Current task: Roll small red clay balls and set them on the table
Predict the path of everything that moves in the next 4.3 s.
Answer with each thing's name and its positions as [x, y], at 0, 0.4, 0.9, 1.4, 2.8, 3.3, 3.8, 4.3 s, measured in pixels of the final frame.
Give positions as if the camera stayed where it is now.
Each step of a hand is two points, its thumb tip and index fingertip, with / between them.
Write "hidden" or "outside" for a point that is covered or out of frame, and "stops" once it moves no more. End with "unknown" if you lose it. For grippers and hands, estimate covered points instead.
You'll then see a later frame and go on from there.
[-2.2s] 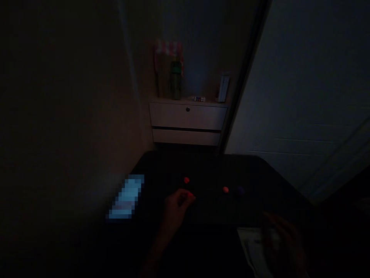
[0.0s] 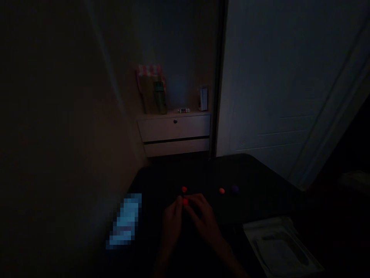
left hand: [183, 196]/[188, 203] [187, 199]/[188, 203] [188, 199]/[191, 207] [188, 199]/[189, 207] [186, 201]/[186, 201] [185, 202]/[185, 204] stops
right hand: [187, 205]/[183, 199] [190, 205]/[183, 198] [188, 207]/[182, 202] [185, 211]/[181, 203] [188, 207]/[185, 200] [187, 207]/[183, 205] [187, 207]/[183, 202] [187, 208]/[185, 208]

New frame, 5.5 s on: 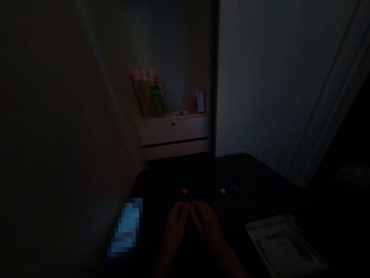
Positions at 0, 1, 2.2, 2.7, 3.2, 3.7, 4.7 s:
right hand: [192, 208]/[186, 206] [193, 209]/[187, 208] [194, 208]/[188, 199] [193, 209]/[194, 209] [198, 202]/[193, 198] [196, 204]/[191, 201] [200, 208]/[193, 199]

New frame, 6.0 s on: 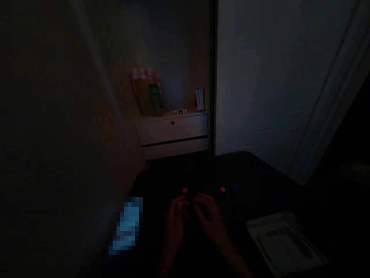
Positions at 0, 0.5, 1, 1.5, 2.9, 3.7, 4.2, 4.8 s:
red clay piece: [185, 204] [186, 210] [189, 211] [183, 205] [185, 208] [186, 209] [182, 205] [188, 205]
left hand: [182, 200]/[185, 198] [185, 201]/[188, 215] [198, 210]/[188, 214] [188, 203]/[188, 204] [189, 203]/[187, 205] [194, 205]/[190, 212] [181, 199]/[186, 201] [191, 204]/[191, 202]

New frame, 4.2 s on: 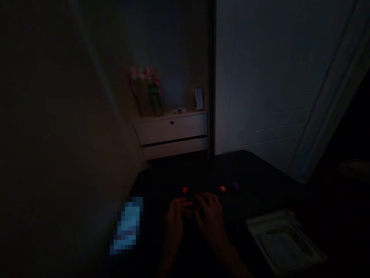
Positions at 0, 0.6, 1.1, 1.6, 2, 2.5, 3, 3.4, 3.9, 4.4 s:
red clay piece: [182, 205] [188, 204] [190, 206] [191, 207] [191, 207] [191, 205] hidden hidden hidden [192, 199]
left hand: [181, 199]/[186, 200] [191, 203]/[191, 202] [192, 204]/[192, 204] [193, 208]/[195, 204] [194, 209]/[194, 202] [192, 205]/[193, 201] [191, 204]/[192, 201] [192, 205]/[192, 201] [191, 205]/[190, 198] [188, 203]/[187, 198]
right hand: [200, 207]/[194, 196] [201, 202]/[196, 200] [200, 196]/[197, 198] [198, 192]/[194, 191] [199, 193]/[196, 200] [194, 199]/[196, 199] [200, 194]/[195, 191] [197, 197]/[193, 195] [199, 194]/[193, 200] [192, 200]/[190, 195]

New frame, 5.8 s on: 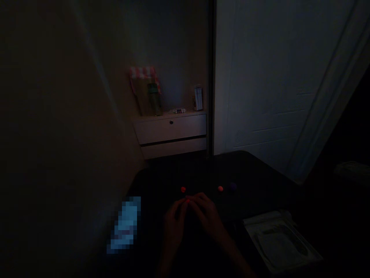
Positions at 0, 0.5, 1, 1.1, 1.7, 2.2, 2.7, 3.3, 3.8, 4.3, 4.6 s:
right hand: [191, 202]/[184, 197] [188, 206]/[184, 198] [190, 205]/[185, 200] [189, 205]/[185, 200] [190, 203]/[188, 205] [190, 203]/[189, 205] [190, 203]/[188, 203] [187, 207]/[187, 207] [187, 208]/[186, 209] [186, 208]/[185, 203] [187, 207]/[184, 202]

